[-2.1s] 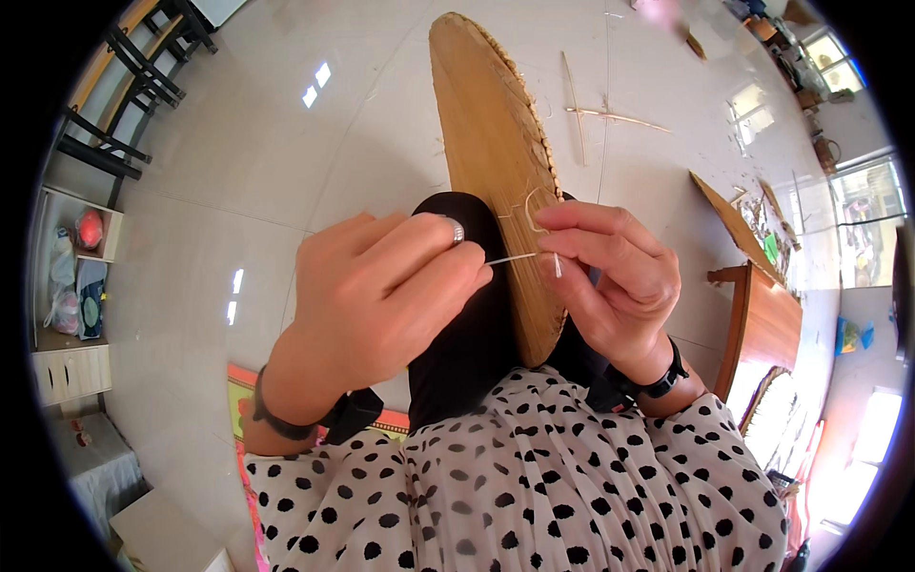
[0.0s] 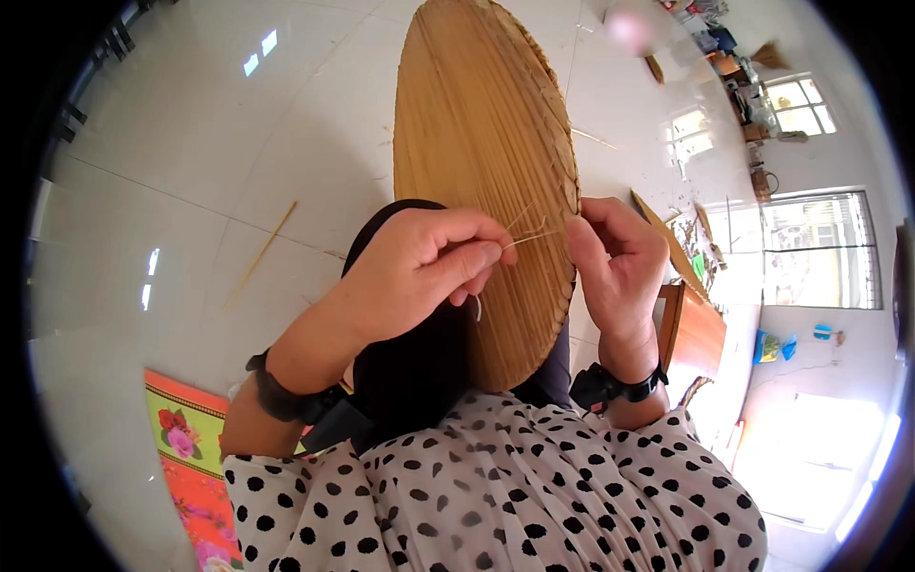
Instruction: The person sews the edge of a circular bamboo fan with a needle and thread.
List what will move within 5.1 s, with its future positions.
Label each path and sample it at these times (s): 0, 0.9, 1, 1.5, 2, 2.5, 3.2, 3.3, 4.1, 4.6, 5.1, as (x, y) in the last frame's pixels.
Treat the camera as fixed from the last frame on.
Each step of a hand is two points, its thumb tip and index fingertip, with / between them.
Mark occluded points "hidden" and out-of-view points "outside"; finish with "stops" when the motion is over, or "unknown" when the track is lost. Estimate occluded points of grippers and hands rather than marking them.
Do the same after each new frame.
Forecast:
round bamboo fan: (486, 186) (456, 177) (432, 175) (454, 189) (468, 178) (471, 175) (469, 177) (475, 174) (478, 176) (482, 176) (492, 176)
sewing needle with white thread: (529, 239) (480, 249) (436, 245) (424, 239) (413, 234) (449, 231) (463, 235) (460, 216) (422, 242) (495, 219) (483, 219)
left hand: (488, 252)/(497, 268) (428, 249)/(443, 237) (381, 263)/(405, 243) (406, 280)/(435, 237) (388, 237)/(405, 225) (409, 246)/(432, 227) (440, 236)/(462, 223) (432, 224)/(443, 214) (394, 247)/(397, 243) (463, 208)/(472, 204) (463, 210)/(471, 196)
right hand: (558, 224)/(569, 212) (462, 275)/(490, 230) (424, 289)/(454, 244) (421, 301)/(451, 257) (435, 296)/(471, 263) (437, 292)/(472, 261) (437, 297)/(473, 267) (442, 293)/(479, 262) (464, 240)/(468, 221) (472, 225)/(461, 230) (500, 223)/(477, 234)

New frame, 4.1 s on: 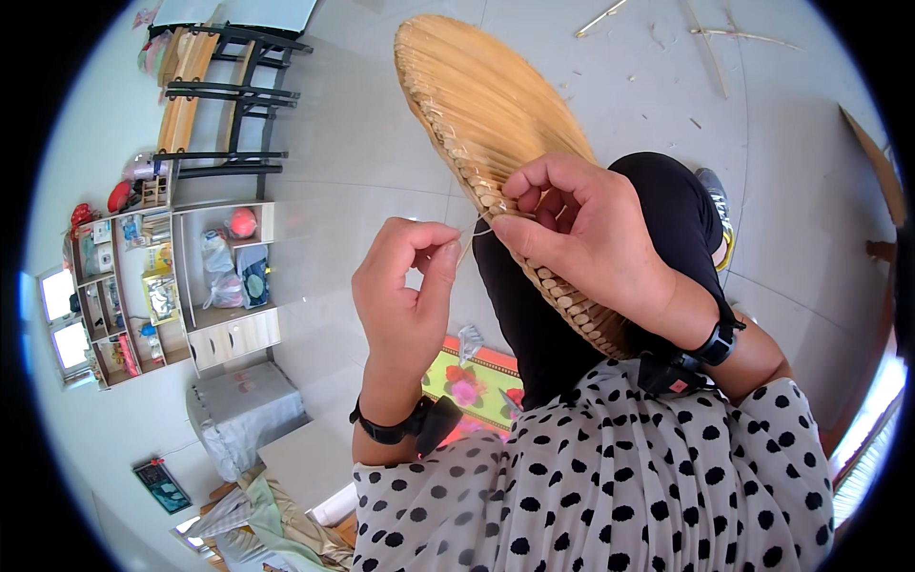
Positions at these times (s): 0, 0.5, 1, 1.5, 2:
sewing needle with white thread: (476, 233) (513, 206) (506, 208) (517, 212) (515, 206)
left hand: (451, 243)/(448, 241) (476, 207)/(475, 205) (477, 209)/(471, 199) (490, 205)/(483, 197) (488, 220)/(483, 214)
right hand: (500, 228)/(518, 205) (514, 211)/(517, 213) (528, 206)/(521, 217) (517, 184)/(522, 214) (548, 181)/(541, 212)

